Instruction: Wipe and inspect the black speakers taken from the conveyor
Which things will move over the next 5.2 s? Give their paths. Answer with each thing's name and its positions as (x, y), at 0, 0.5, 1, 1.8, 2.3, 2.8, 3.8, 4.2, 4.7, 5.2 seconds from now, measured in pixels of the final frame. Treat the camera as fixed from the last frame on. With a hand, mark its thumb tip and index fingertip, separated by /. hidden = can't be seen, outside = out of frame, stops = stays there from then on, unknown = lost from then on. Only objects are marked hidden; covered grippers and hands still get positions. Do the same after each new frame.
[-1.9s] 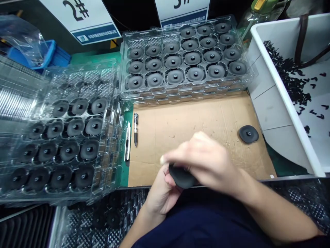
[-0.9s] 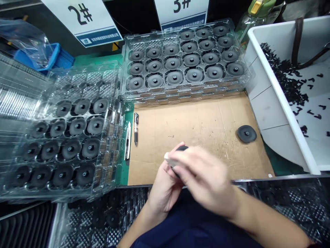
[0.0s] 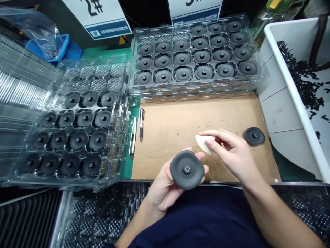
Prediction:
black oval speaker: (187, 169) (190, 173) (184, 174) (180, 167) (178, 164) (182, 162) (185, 175) (189, 184) (193, 198) (188, 166)
white wedge sponge: (205, 143) (219, 149) (169, 159) (186, 162) (192, 169) (207, 168) (178, 175) (209, 165) (173, 188) (168, 188)
left hand: (176, 169)/(191, 152) (178, 171)/(194, 154) (177, 168)/(186, 152) (176, 171)/(176, 148) (177, 172)/(174, 146) (176, 167)/(177, 145) (186, 174)/(189, 156) (174, 182)/(191, 163) (191, 182)/(193, 172) (184, 177)/(188, 162)
right hand: (207, 141)/(201, 136) (223, 152)/(216, 143) (190, 164)/(176, 161) (196, 168)/(181, 167) (196, 171)/(184, 168) (210, 162)/(204, 158) (201, 183)/(185, 182) (206, 167)/(200, 161) (198, 197)/(180, 194) (192, 182)/(175, 182)

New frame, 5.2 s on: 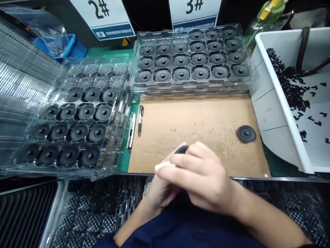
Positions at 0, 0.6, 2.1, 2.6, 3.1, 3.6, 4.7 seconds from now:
black oval speaker: (181, 154) (180, 151) (184, 151) (180, 154) (176, 158) (176, 161) (179, 149)
white wedge sponge: (161, 167) (197, 142) (171, 157) (186, 158) (202, 143) (197, 150) (196, 153)
left hand: (177, 163)/(182, 152) (170, 155)/(177, 138) (180, 157)/(180, 141) (175, 154)/(177, 139) (162, 157)/(176, 143) (162, 157)/(173, 137) (169, 150)/(172, 155)
right hand: (183, 162)/(167, 163) (197, 146)/(191, 137) (187, 170)/(174, 160) (196, 163)/(186, 161) (203, 143)/(200, 137) (203, 149)/(198, 143) (188, 134)/(184, 132)

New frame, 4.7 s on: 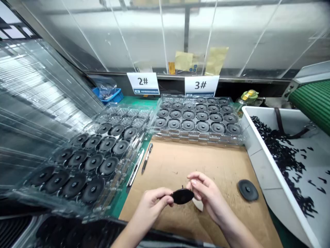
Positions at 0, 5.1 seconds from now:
black oval speaker: (183, 196) (190, 99)
left hand: (173, 195)/(175, 202) (179, 175)/(185, 170)

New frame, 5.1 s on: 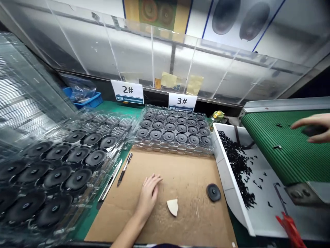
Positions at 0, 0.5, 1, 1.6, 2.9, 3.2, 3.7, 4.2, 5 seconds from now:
white wedge sponge: (173, 207) (173, 207) (173, 207) (167, 211) (154, 200) (152, 187) (165, 183) (158, 195) (147, 219)
black oval speaker: hidden outside outside (146, 195) (151, 188) (150, 189) (152, 188) (152, 188) (152, 207)
left hand: (158, 186)/(164, 181) (174, 228)/(185, 228) (155, 231)/(173, 233) (140, 197)/(142, 186) (150, 192)/(148, 183) (150, 193)/(148, 183) (149, 192)/(148, 182) (149, 190)/(147, 181) (154, 210)/(154, 193)

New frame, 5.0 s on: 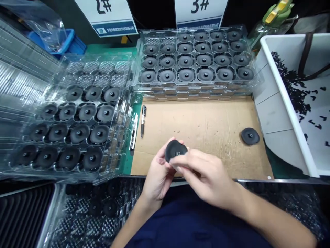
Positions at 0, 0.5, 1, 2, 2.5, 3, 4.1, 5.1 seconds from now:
white wedge sponge: (174, 165) (201, 152) (180, 148) (179, 156) (182, 150) (202, 136) (173, 155) (177, 148)
black oval speaker: (176, 153) (191, 158) (188, 160) (182, 163) (181, 162) (187, 164) (186, 174) (184, 161)
left hand: (180, 156)/(176, 140) (189, 162)/(187, 141) unknown
right hand: (181, 158)/(170, 155) (204, 158)/(193, 155) (199, 150)/(184, 150) (183, 161)/(172, 159) (199, 158)/(187, 151) (204, 140)/(195, 136) (193, 157)/(180, 153) (187, 159)/(174, 154)

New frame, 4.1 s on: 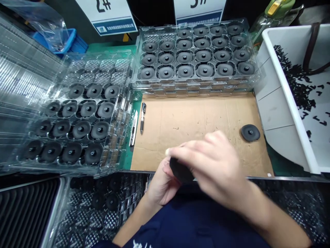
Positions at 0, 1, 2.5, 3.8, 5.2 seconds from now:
white wedge sponge: (169, 152) (172, 144) (204, 154) (206, 145) (192, 131)
black oval speaker: (181, 170) (180, 158) (176, 151) (179, 150) (182, 158)
left hand: (175, 161)/(187, 151) (180, 156)/(178, 138) (167, 157)/(174, 136) (166, 152)/(177, 137) (167, 157)/(184, 144)
right hand: (188, 154)/(175, 150) (181, 156)/(170, 151) (207, 154)/(202, 148) (206, 144)/(202, 140) (197, 136)/(188, 134)

